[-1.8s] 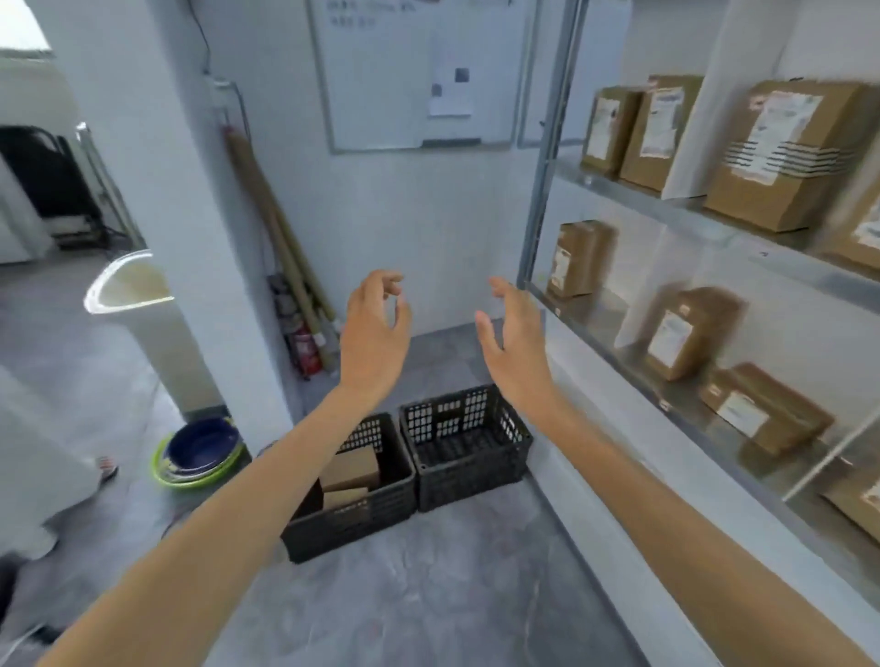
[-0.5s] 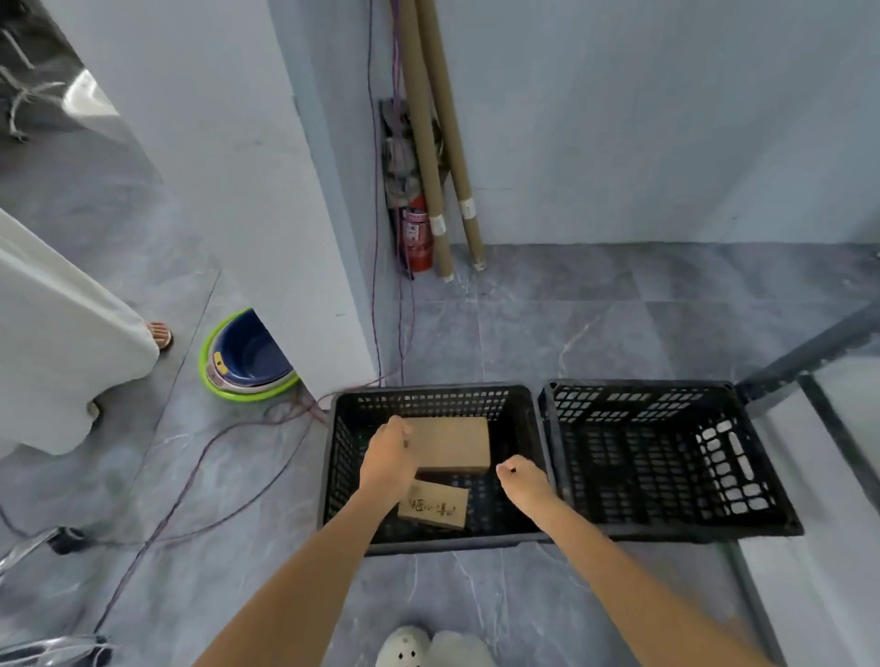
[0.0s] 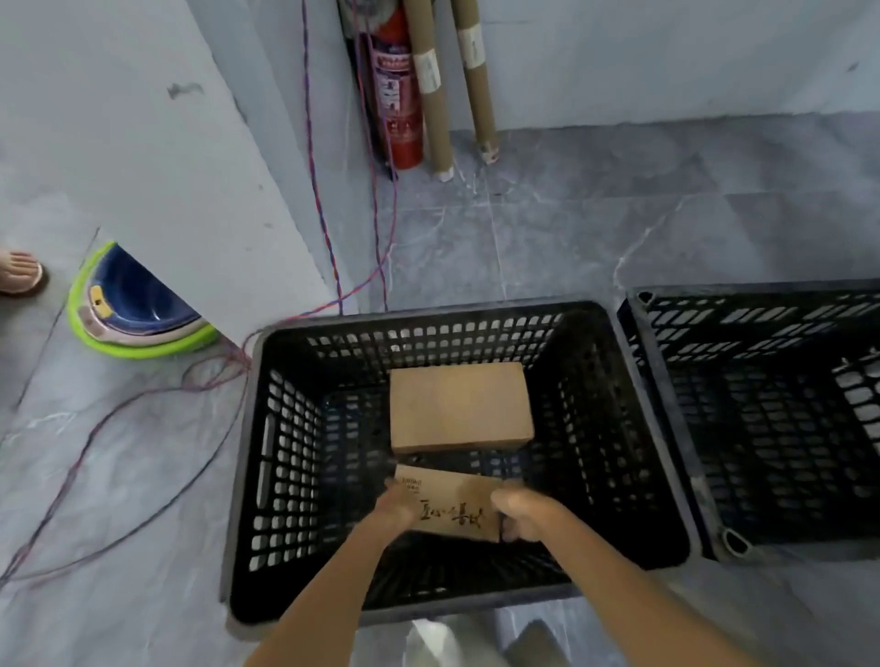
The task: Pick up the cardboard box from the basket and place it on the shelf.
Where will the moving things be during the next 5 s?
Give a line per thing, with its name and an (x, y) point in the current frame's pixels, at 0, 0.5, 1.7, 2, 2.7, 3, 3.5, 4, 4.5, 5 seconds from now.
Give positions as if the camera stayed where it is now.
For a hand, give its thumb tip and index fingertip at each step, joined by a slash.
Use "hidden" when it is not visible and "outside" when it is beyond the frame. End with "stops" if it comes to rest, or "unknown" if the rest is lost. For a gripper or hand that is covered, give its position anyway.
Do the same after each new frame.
small cardboard box with calligraphy and orange-edged label: (448, 503) (529, 416) hidden hidden hidden hidden hidden hidden hidden hidden
left hand: (410, 493)/(390, 479) (407, 409)/(411, 409) unknown
right hand: (496, 498)/(489, 499) (667, 393)/(617, 396) unknown

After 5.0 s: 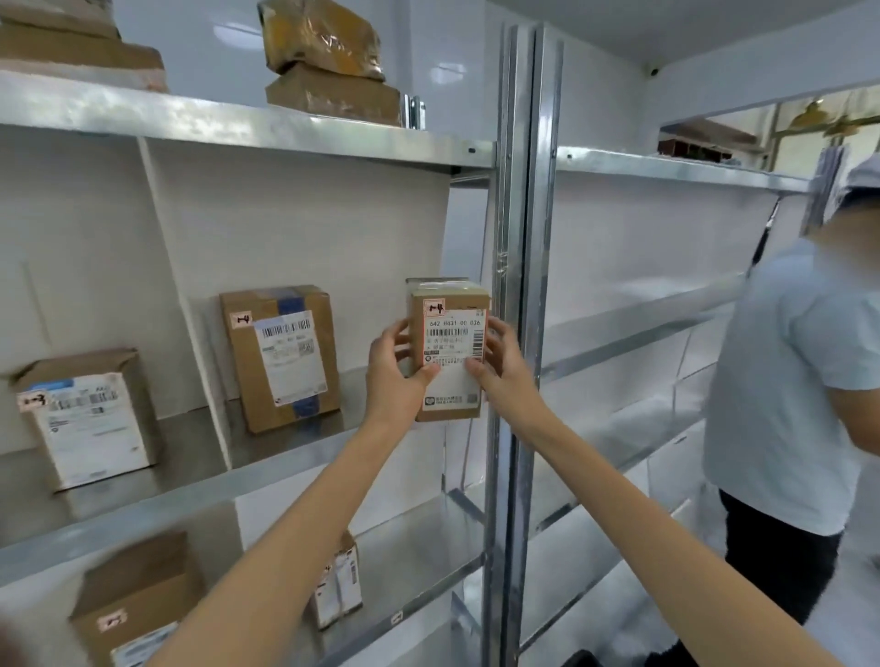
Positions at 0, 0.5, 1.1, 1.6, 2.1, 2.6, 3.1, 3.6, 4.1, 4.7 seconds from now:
small cardboard box with calligraphy and orange-edged label: (450, 351) (429, 349) (417, 338) (419, 337) (412, 336) (431, 328) hidden hidden hidden hidden
left hand: (437, 363)/(410, 321) (418, 358)/(391, 331) (405, 350)/(379, 326) (410, 367)/(392, 351) (399, 356)/(392, 350) (365, 320)/(359, 306) unknown
right hand: (467, 360)/(479, 319) (444, 359)/(445, 323) (428, 349)/(427, 318) (430, 358)/(429, 325) (423, 356)/(421, 327) (433, 294)/(436, 268) unknown

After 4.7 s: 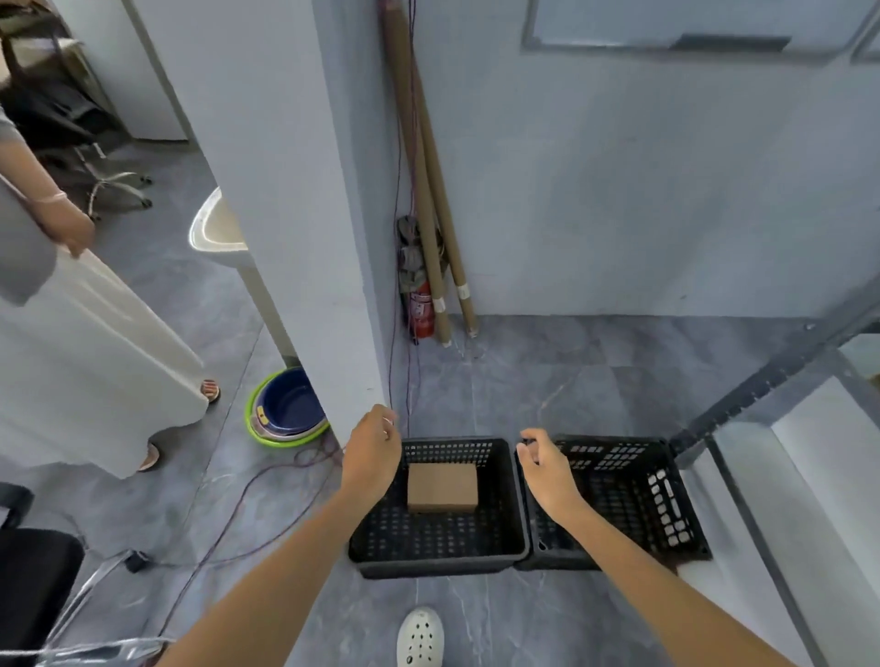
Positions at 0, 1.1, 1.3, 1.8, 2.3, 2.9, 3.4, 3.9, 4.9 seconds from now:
long cardboard box with yellow-marked label: (441, 487) (446, 487) (459, 470) (558, 253) (699, 95) (724, 98) (860, 196) outside outside
left hand: (388, 424)/(397, 421) (410, 497)/(413, 489) (413, 467)/(419, 471) (495, 209)/(498, 231) (656, 54)/(607, 23) (772, 31)/(723, 19) outside outside outside
right hand: (519, 445)/(520, 437) (481, 481)/(481, 488) (504, 452)/(502, 468) (651, 223)/(630, 261) (811, 111)/(807, 121) (774, 182)/(810, 169) (867, 232)/outside outside outside

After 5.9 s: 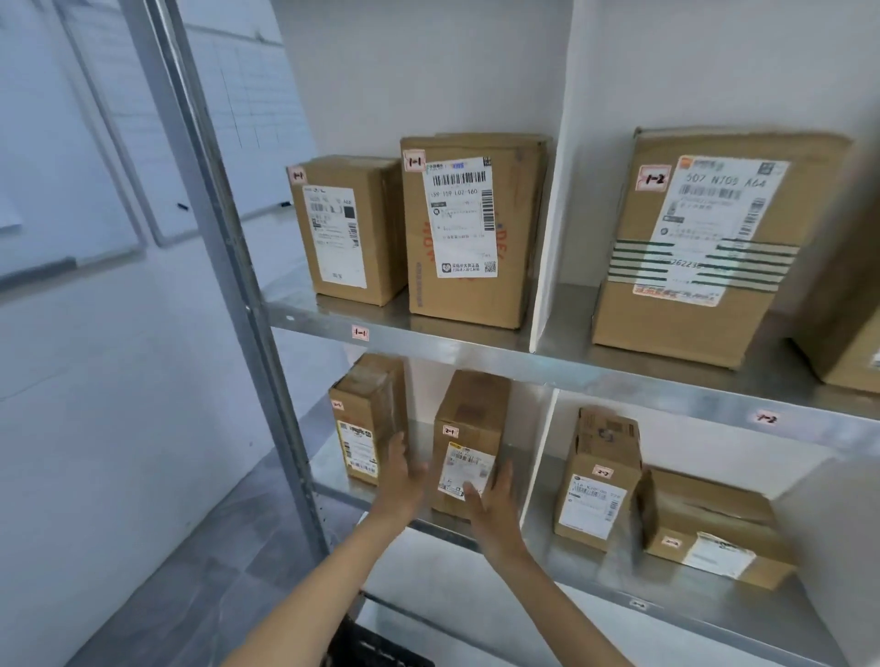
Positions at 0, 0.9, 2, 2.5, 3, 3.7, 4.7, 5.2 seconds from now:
cardboard box with green striped tape: (708, 248) (708, 248) (708, 248) (708, 248) (708, 248) (708, 248) (653, 239) (611, 240)
left hand: (435, 454)/(410, 426) (181, 452)/(180, 398) (352, 272)/(287, 220) (350, 273)/(316, 229) (319, 219)/(307, 187) (772, 336)/(777, 290) (665, 324)/(600, 259) outside
right hand: (458, 473)/(495, 454) (488, 540)/(483, 442) (333, 288)/(378, 244) (336, 288)/(378, 236) (354, 253)/(355, 186) outside (740, 340)/(772, 274) outside

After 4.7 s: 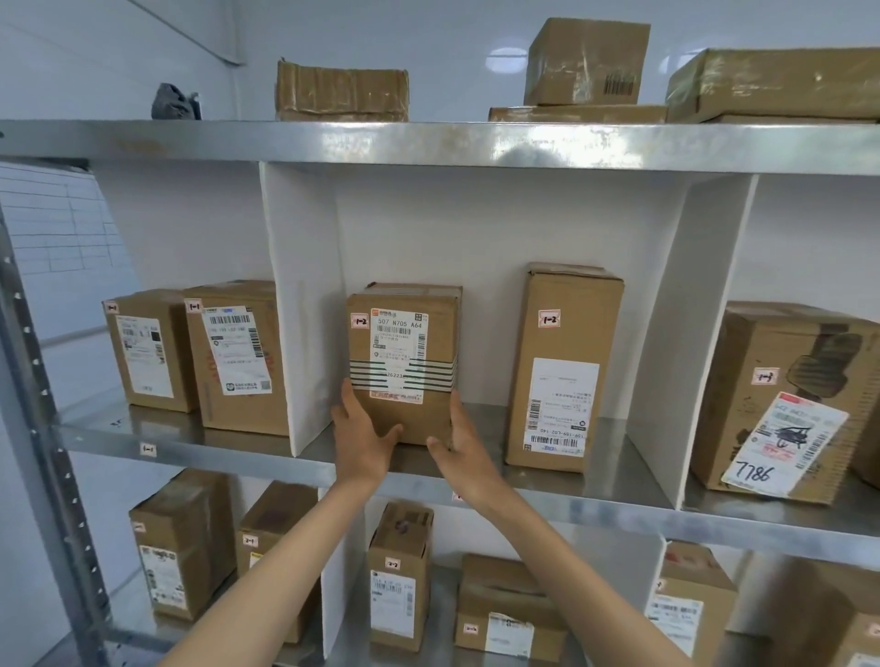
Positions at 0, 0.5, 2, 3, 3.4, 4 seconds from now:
large printed cardboard box marked 7786: (784, 402) (784, 402) (751, 391) (738, 386) stops
left hand: (399, 426)/(348, 378) (488, 379)/(485, 348) (770, 468)/(714, 412) outside outside outside
right hand: (425, 436)/(452, 387) (565, 415)/(555, 369) (848, 491)/(864, 425) outside outside outside

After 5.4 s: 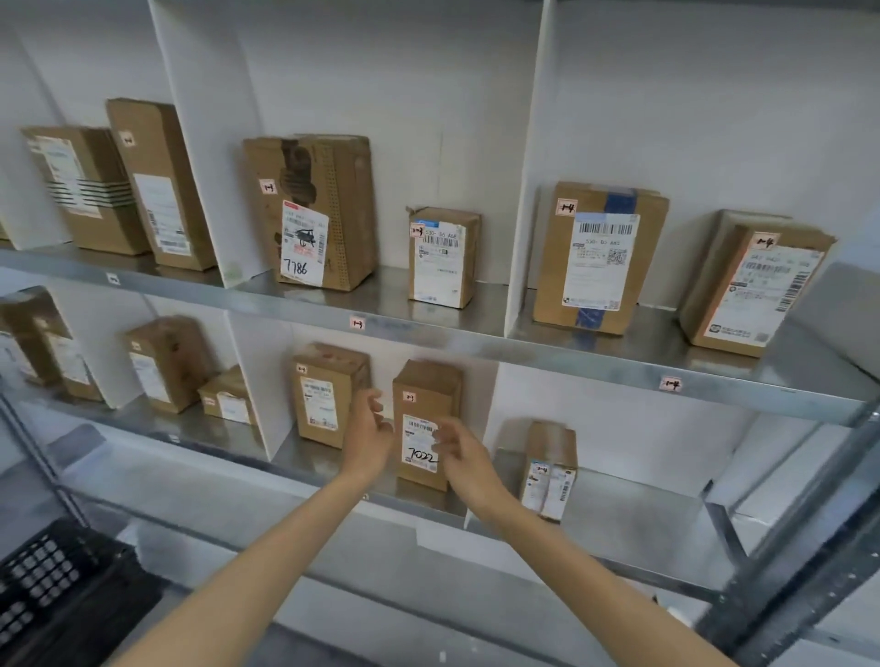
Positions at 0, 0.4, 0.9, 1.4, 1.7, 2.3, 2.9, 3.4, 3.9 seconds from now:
cardboard box marked 7022: (426, 424) (427, 422) (437, 425) (450, 433) (450, 433) (450, 433) (450, 433) (450, 433) hidden
narrow cardboard box with white label: (165, 363) (165, 363) (165, 363) (165, 363) (165, 363) (165, 363) (155, 355) (163, 354) (124, 333)
left hand: (382, 423)/(383, 395) (401, 425)/(389, 376) (419, 413)/(405, 373) (376, 417)/(374, 380) (276, 406)/(286, 379) (91, 403)/(87, 379) (138, 340)/(124, 315) (158, 346)/(151, 329) (99, 337)/(106, 325)
right hand: (449, 453)/(430, 422) (426, 425)/(459, 391) (435, 434)/(460, 387) (422, 434)/(455, 395) (321, 419)/(319, 378) (163, 412)/(164, 383) (140, 353)/(155, 322) (155, 367)/(164, 330) (126, 345)/(125, 319)

